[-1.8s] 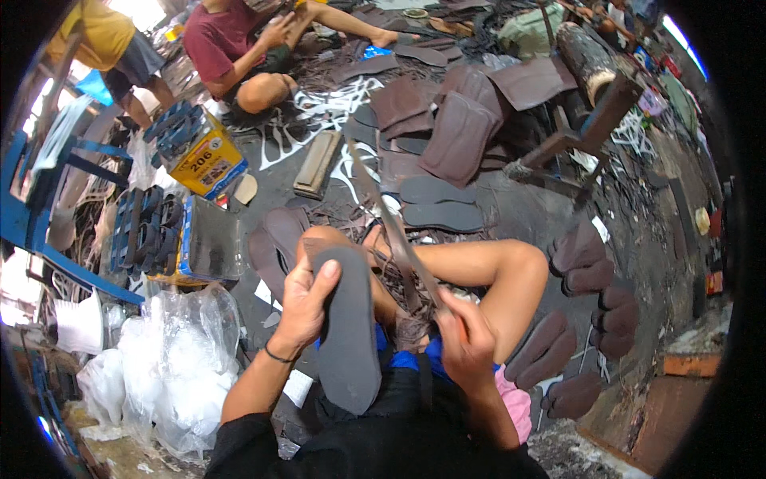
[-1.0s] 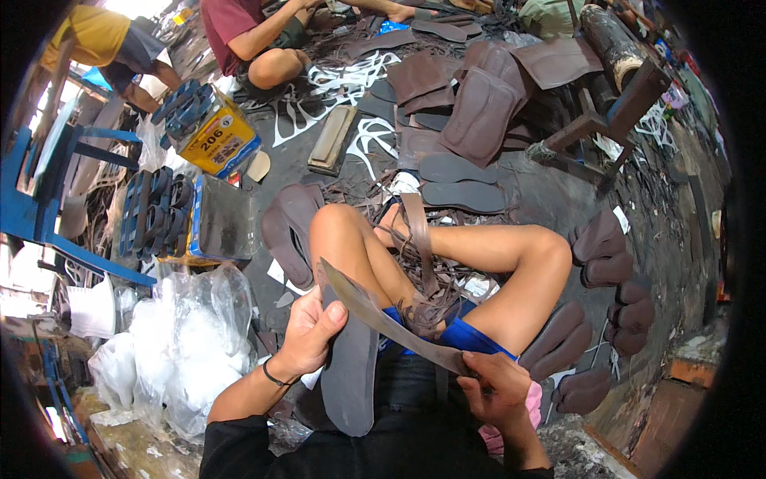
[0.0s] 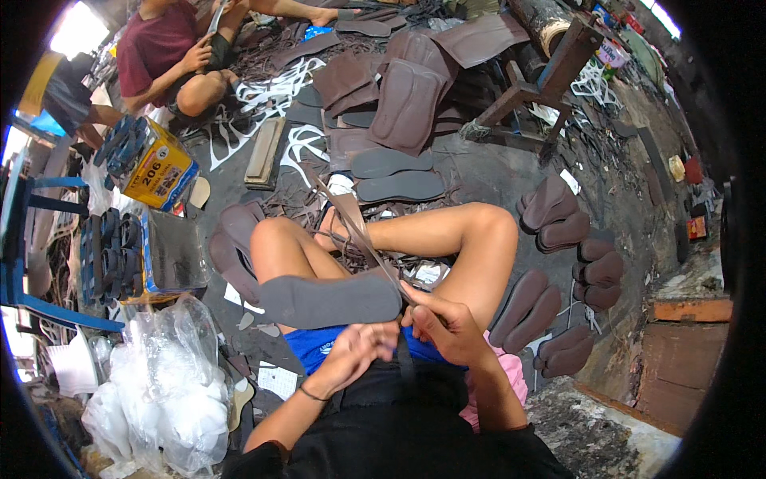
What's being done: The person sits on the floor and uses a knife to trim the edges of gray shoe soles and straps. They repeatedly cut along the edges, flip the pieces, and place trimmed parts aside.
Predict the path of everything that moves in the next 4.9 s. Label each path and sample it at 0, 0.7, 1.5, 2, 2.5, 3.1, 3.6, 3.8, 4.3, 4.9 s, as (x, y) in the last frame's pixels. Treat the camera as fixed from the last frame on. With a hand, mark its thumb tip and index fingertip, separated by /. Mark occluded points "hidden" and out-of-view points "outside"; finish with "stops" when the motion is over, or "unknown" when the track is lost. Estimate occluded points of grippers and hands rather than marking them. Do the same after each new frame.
long knife with orange handle: (373, 254) (385, 338) (346, 281) (370, 221) (440, 251) (462, 224) (448, 214) (479, 221) (455, 244) (485, 214)
gray and brown shoe sole: (329, 301) (329, 283) (325, 284) (333, 295) (414, 230) (413, 223) (240, 245) (239, 245) (242, 254) (242, 254)
gray and brown shoe sole: (391, 162) (391, 162) (391, 162) (391, 162) (391, 162) (391, 162) (391, 162) (391, 162) (396, 163) (391, 235)
gray and brown shoe sole: (400, 187) (400, 187) (400, 187) (400, 187) (400, 187) (400, 187) (400, 187) (400, 187) (406, 187) (442, 238)
left hand: (355, 335)/(378, 319) (339, 304)/(352, 300) (326, 309)/(349, 313) (312, 325)/(358, 321) (386, 271)/(396, 259) (396, 292)/(398, 267) (252, 276)/(232, 271) (253, 265)/(231, 261) (380, 167)/(347, 158) (393, 296)/(390, 256)
right hand: (413, 314)/(402, 284) (421, 375)/(429, 361) (372, 311)/(380, 298) (354, 238)/(359, 247) (415, 288)/(423, 275) (427, 276)/(430, 268) (424, 250)/(422, 244) (453, 256)/(450, 250) (431, 290)/(431, 285) (450, 250)/(452, 242)

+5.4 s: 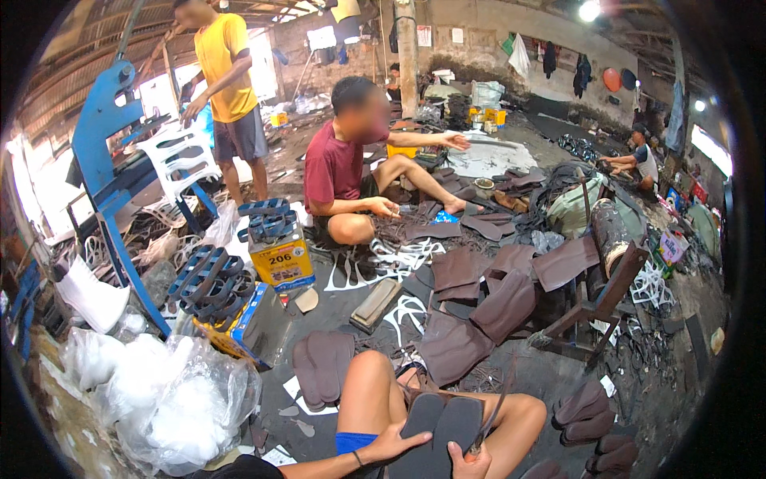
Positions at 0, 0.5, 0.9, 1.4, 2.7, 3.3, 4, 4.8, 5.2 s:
long knife with orange handle: (491, 419) (505, 409) (524, 411) (451, 462) (444, 386) (461, 391) (483, 397) (419, 435) (419, 408)
gray and brown shoe sole: (420, 433) (424, 431) (422, 392) (430, 397) (433, 403) (422, 417) (387, 379) (408, 414) (404, 428)
gray and brown shoe sole: (457, 436) (466, 433) (462, 382) (465, 393) (467, 406) (462, 392) (485, 364) stops
left hand: (428, 438)/(423, 426) (425, 451)/(424, 437) (430, 409)/(430, 402) (428, 400)/(434, 406) (423, 418)/(426, 420) (407, 456)/(410, 437) (363, 364)/(360, 350) (400, 406)/(411, 419) (385, 416)/(398, 417)
right hand: (447, 448)/(462, 437) (463, 438)/(474, 431) (497, 448)/(510, 435) outside (427, 444)/(437, 430) (431, 377)/(427, 380) (430, 432)/(439, 428) (432, 471)/(442, 458) (432, 448)/(440, 435)

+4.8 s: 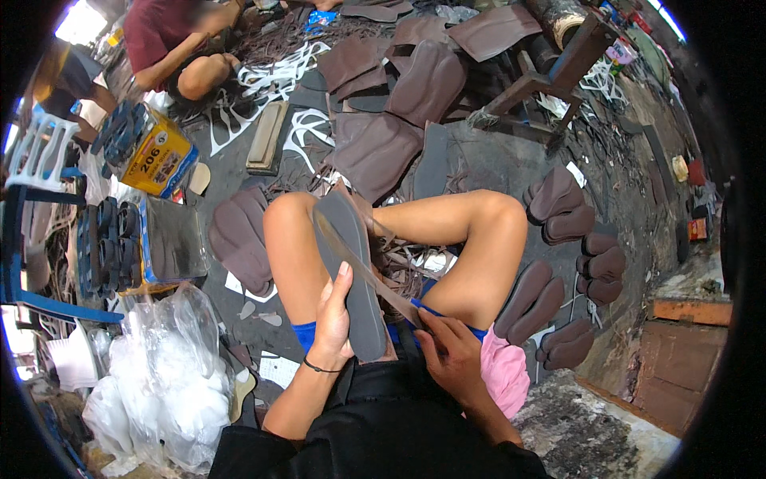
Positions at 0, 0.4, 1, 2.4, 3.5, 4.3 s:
long knife with orange handle: (383, 289) (365, 255) (370, 319) (360, 361) (452, 268) (396, 307)
gray and brown shoe sole: (352, 275) (352, 305) (333, 350) (339, 408) (368, 218) (348, 272)
left hand: (339, 261)/(363, 271) (324, 289)/(345, 277) (292, 275)/(302, 258) (367, 398)/(372, 372) (381, 255)/(388, 235) (366, 313)/(368, 292)
right hand: (420, 333)/(425, 312) (406, 307)/(409, 284) (420, 364)/(423, 339) (432, 396)/(428, 370) (475, 334)/(484, 315) (434, 356)/(438, 338)

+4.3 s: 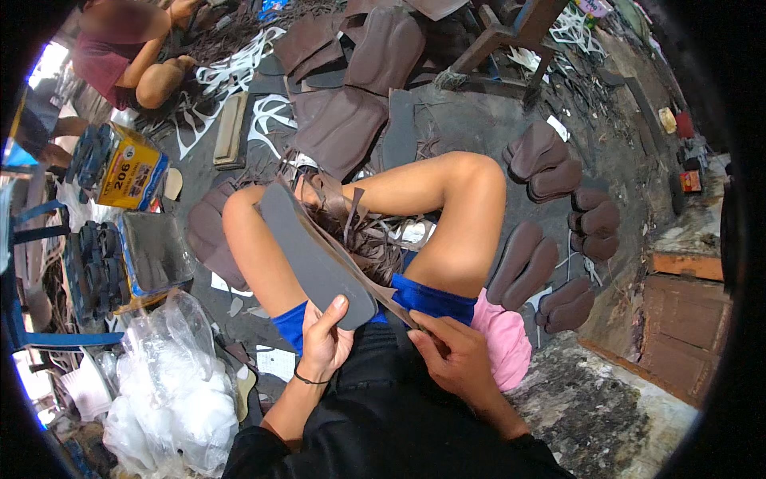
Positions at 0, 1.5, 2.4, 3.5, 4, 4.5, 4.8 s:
long knife with orange handle: (369, 287) (315, 186) (334, 315) (348, 203) (400, 296) (339, 287) (350, 296)
gray and brown shoe sole: (315, 256) (319, 309) (272, 365) (306, 266) (311, 246) (305, 266) (299, 267)
left hand: (338, 297)/(339, 274) (321, 308)/(310, 272) (277, 317)/(295, 297) (318, 261)/(348, 244) (323, 246)/(341, 240) (314, 280)/(330, 278) (313, 283)/(328, 278)
right hand: (415, 336)/(418, 316) (326, 256)/(336, 245) (420, 342)/(422, 317) (398, 285)/(389, 255) (435, 338)/(443, 320) (382, 325)/(388, 306) (390, 333)/(396, 315)

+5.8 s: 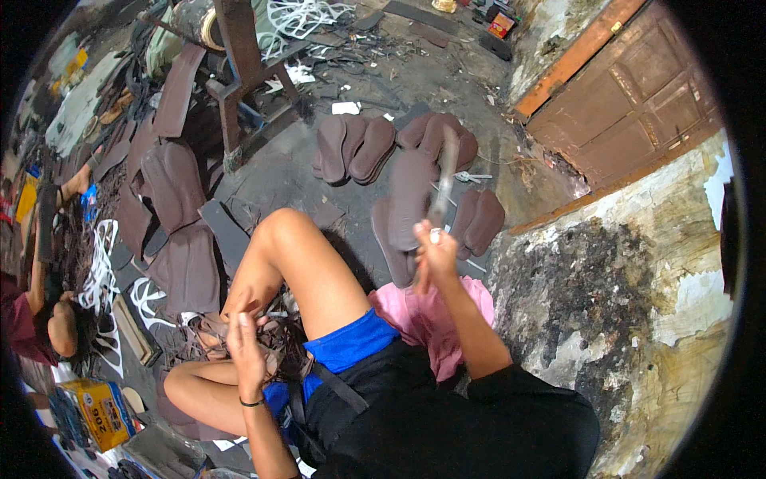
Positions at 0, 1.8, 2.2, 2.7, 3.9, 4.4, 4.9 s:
long knife with orange handle: (438, 206) (311, 366) (286, 407) (266, 416) (178, 332) (206, 325) (268, 359)
gray and brown shoe sole: (410, 199) (409, 235) stops
gray and brown shoe sole: (226, 234) (242, 427) (251, 461) (238, 467) (253, 415) (260, 373) (194, 377)
left hand: (239, 315)/(247, 294) (171, 409)/(174, 395) (200, 436)/(210, 417) (218, 447)/(232, 426) (219, 383)/(204, 362) (254, 387)/(281, 344) (194, 374)/(197, 354)
right hand: (414, 226)/(416, 231) (317, 377)/(303, 360) (341, 398)/(324, 385) (330, 401)/(310, 382) (238, 345)/(226, 345) (285, 348)/(262, 337) (323, 370)/(316, 354)

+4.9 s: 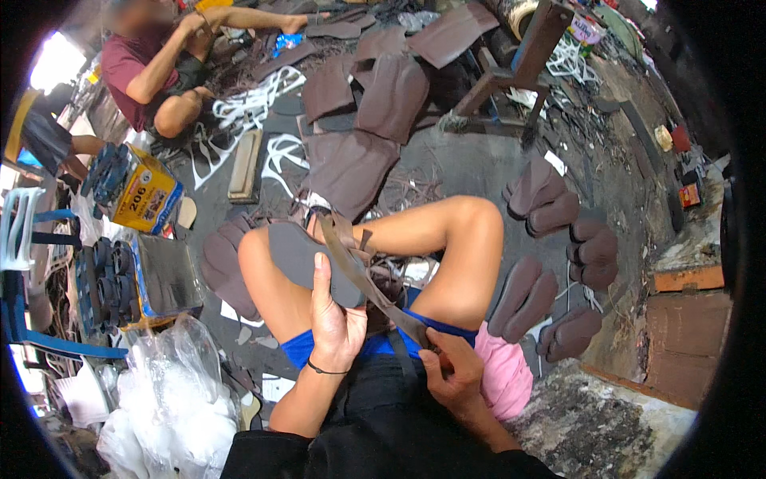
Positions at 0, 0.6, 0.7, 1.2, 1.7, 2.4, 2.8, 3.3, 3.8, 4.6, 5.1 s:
long knife with orange handle: (385, 304) (357, 330) (343, 328) (333, 310) (332, 238) (324, 324) (397, 279) (408, 288) (389, 307) (375, 328) (351, 320)
gray and brown shoe sole: (316, 263) (316, 299) (315, 302) (311, 306) (331, 333) (299, 368) (278, 310) (314, 254) (316, 286) (324, 313) (320, 321)
left hand: (315, 259)/(333, 247) (320, 316)/(339, 317) (316, 321)/(337, 322) (305, 322)/(335, 331) (344, 351)/(335, 323) (264, 314)/(267, 296) (212, 287)/(230, 262) (340, 251)/(348, 235) (334, 293)/(343, 277) (347, 341)/(350, 317) (341, 356)/(346, 331)
right hand: (420, 351)/(429, 335) (400, 368)/(404, 352) (388, 362)/(391, 347) (374, 343)/(379, 325) (340, 298)/(350, 290) (375, 357)/(374, 333) (404, 288)/(400, 266) (440, 342)/(450, 325) (416, 345)/(419, 327) (410, 364)/(414, 348) (385, 347)/(388, 331)

